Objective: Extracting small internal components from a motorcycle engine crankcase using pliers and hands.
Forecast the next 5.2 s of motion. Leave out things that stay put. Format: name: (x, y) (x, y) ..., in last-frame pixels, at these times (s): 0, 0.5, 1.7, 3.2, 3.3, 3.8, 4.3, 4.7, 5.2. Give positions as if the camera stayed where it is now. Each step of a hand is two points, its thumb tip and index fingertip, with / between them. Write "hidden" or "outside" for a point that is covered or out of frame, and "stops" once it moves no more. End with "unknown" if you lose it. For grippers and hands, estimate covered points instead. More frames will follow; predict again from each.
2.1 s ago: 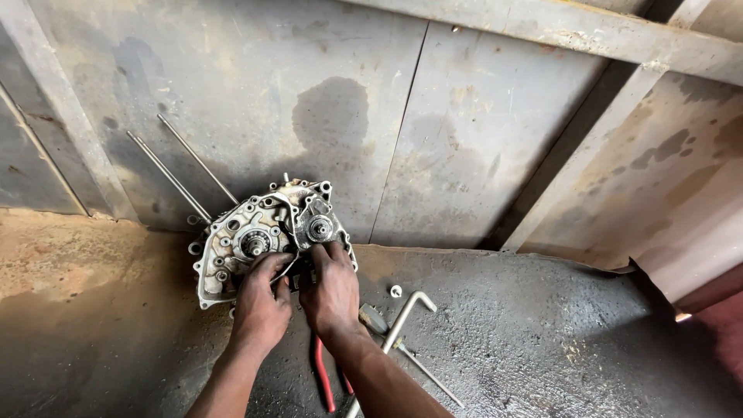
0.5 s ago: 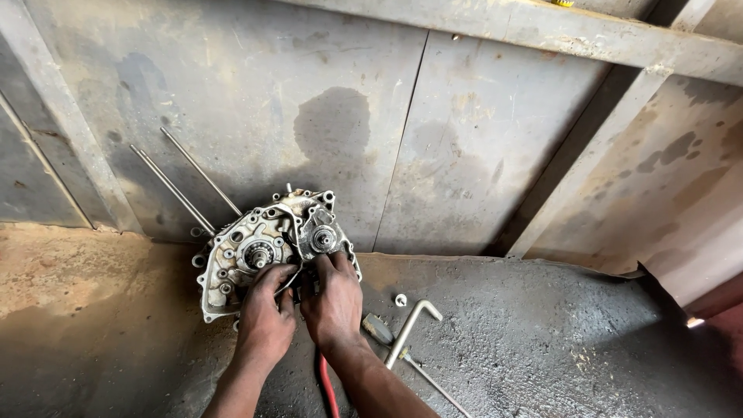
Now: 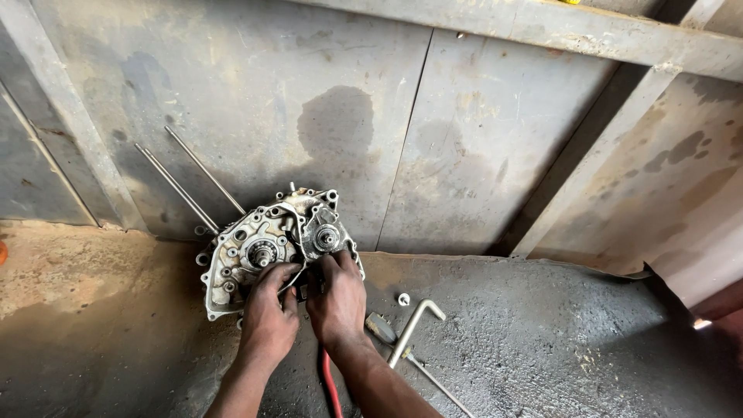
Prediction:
L-shaped metal socket wrench: (399, 348) (399, 348) (398, 349) (331, 239) (330, 237) (317, 254) (320, 289) (304, 296) (312, 325)
right hand: (314, 273)/(318, 274) (320, 273)/(319, 275) (426, 313)/(447, 318) (386, 206)/(382, 265) (387, 205)/(383, 263) (374, 235)/(371, 279) (373, 299)/(346, 309) (299, 283)/(280, 254) (431, 283)/(420, 269)

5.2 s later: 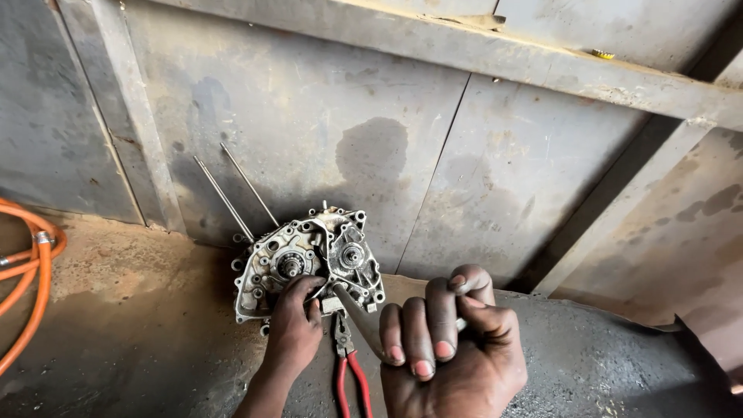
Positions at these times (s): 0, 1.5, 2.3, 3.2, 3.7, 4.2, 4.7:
L-shaped metal socket wrench: (369, 329) (365, 319) (361, 325) (378, 326) (377, 315) (384, 323) (382, 320)
left hand: (313, 307)/(321, 280) (364, 265)/(354, 293) (362, 266)/(367, 290) (358, 263)/(358, 289) (365, 263)/(363, 292) stops
right hand: (465, 306)/(457, 292) (337, 339)/(385, 324) (334, 335)/(397, 355) (352, 323)/(408, 333) (359, 323)/(410, 337) (371, 338)/(418, 345) (363, 341)/(406, 333)

